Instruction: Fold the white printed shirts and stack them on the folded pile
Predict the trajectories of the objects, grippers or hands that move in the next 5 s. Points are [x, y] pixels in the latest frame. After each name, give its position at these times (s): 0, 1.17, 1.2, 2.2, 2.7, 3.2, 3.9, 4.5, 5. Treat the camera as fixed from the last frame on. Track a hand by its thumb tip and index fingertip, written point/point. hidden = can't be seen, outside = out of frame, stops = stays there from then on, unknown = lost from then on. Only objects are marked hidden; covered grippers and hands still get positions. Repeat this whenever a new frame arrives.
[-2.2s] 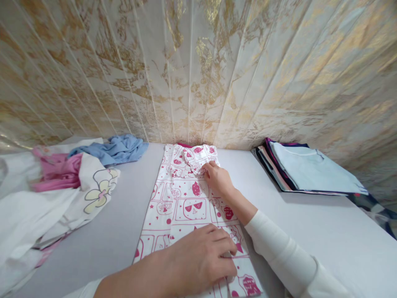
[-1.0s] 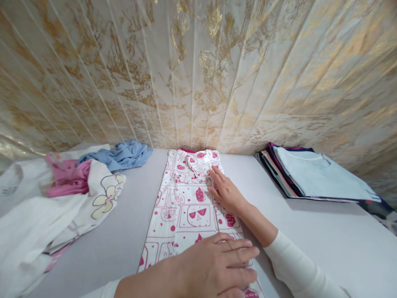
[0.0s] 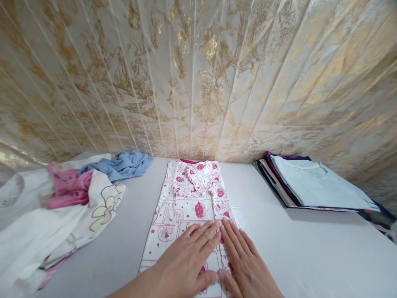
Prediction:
white shirt with pink print: [194, 219] [195, 210] [195, 210] [197, 211] [195, 209] [193, 208] [193, 208] stops
left hand: [219, 277]/[223, 237] [237, 230]/[230, 204] [237, 230]/[230, 205] [201, 175]/[196, 169] [187, 177]/[195, 169] [190, 174]/[195, 165] [202, 190]/[204, 166] [203, 194]/[208, 185] [185, 184]/[195, 184]
right hand: [218, 269]/[220, 230] [222, 168]/[215, 169] [222, 168]/[215, 169] [214, 165]/[214, 168] [218, 164]/[213, 164] [207, 191]/[206, 176] [215, 198]/[209, 175] [213, 204]/[211, 185] [218, 201]/[216, 192]

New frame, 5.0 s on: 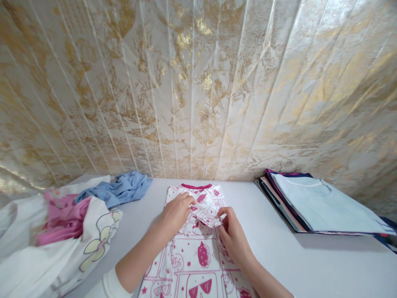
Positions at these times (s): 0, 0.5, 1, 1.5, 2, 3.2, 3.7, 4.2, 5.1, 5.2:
left hand: [187, 209]/[196, 208] [188, 204]/[194, 208] [182, 205]/[189, 211] [211, 228]/[218, 223] [214, 224]/[214, 225] [229, 277]/[223, 233] [234, 286]/[226, 243] [183, 240]/[193, 226] [166, 253]/[177, 235] [166, 253]/[177, 235]
right hand: [222, 227]/[219, 217] [222, 228]/[219, 218] [223, 229]/[218, 230] [223, 228]/[220, 221] [224, 229]/[222, 218] [230, 231]/[218, 235] [215, 214]/[206, 203] [200, 220]/[189, 213] [184, 228]/[175, 228] [185, 229]/[175, 225]

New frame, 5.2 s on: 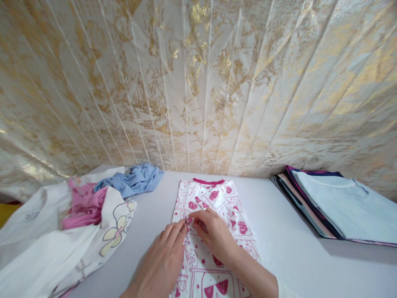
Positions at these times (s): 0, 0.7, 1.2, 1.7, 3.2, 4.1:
left hand: [179, 245]/[189, 228] [180, 244]/[189, 229] [179, 245]/[192, 227] [178, 245]/[188, 230] [184, 225]/[189, 217] [181, 230]/[187, 227]
right hand: [198, 223]/[188, 219] [195, 226]/[185, 218] [207, 230]/[192, 222] [196, 227]/[189, 222] [204, 223]/[193, 212] [202, 223]/[191, 218]

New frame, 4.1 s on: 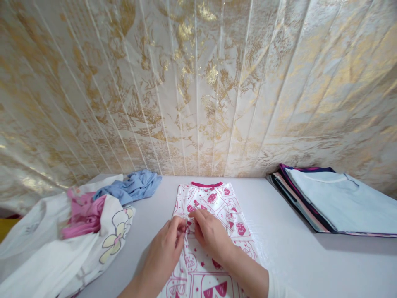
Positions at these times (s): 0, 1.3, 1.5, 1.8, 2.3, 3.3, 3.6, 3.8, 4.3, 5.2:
left hand: [180, 234]/[185, 230] [178, 240]/[189, 236] [177, 241]/[191, 225] [180, 242]/[195, 228] [178, 245]/[192, 233] [192, 287]/[193, 247] [196, 274]/[193, 233] [194, 275]/[194, 234] [195, 274]/[193, 232] [233, 227]/[233, 208]
right hand: [200, 226]/[189, 221] [192, 231]/[185, 235] [196, 232]/[188, 238] [202, 230]/[189, 210] [204, 222]/[187, 218] [192, 230]/[181, 226] [194, 231]/[183, 223] [194, 213]/[180, 206] [181, 204]/[180, 189] [225, 183]/[222, 182]

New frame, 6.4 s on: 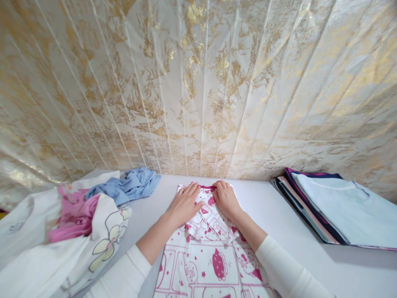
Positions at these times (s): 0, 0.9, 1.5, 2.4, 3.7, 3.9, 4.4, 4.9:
left hand: [203, 202]/[201, 188] [199, 199]/[199, 198] [195, 210]/[204, 209] [205, 217]/[205, 221] [202, 207]/[202, 205] [197, 205]/[201, 202] [207, 218]/[219, 207] [222, 232]/[225, 211]
right hand: [215, 191]/[211, 189] [216, 226]/[215, 201] [218, 232]/[214, 230] [217, 229]/[217, 234] [215, 215]/[215, 198] [212, 218]/[215, 198] [213, 220]/[216, 199] [223, 204]/[227, 190]

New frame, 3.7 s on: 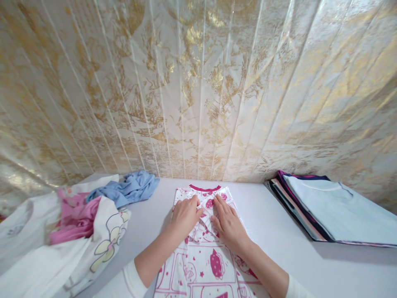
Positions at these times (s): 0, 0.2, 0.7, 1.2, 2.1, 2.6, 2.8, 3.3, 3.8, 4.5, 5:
left hand: [200, 209]/[199, 206] [195, 206]/[198, 204] [205, 219]/[215, 208] [218, 232]/[221, 212] [238, 253]/[238, 226] [249, 265]/[250, 238] [252, 272]/[251, 241] [253, 283]/[254, 248] [241, 263]/[243, 227] [223, 235]/[230, 232] [219, 233]/[229, 235]
right hand: [212, 216]/[212, 199] [209, 219]/[212, 200] [210, 221]/[213, 200] [220, 206]/[223, 192] [232, 197]/[229, 184] [227, 186]/[219, 184] [229, 187]/[220, 188] [230, 185]/[223, 185] [233, 191]/[225, 180] [237, 219]/[230, 210] [242, 238]/[234, 237]

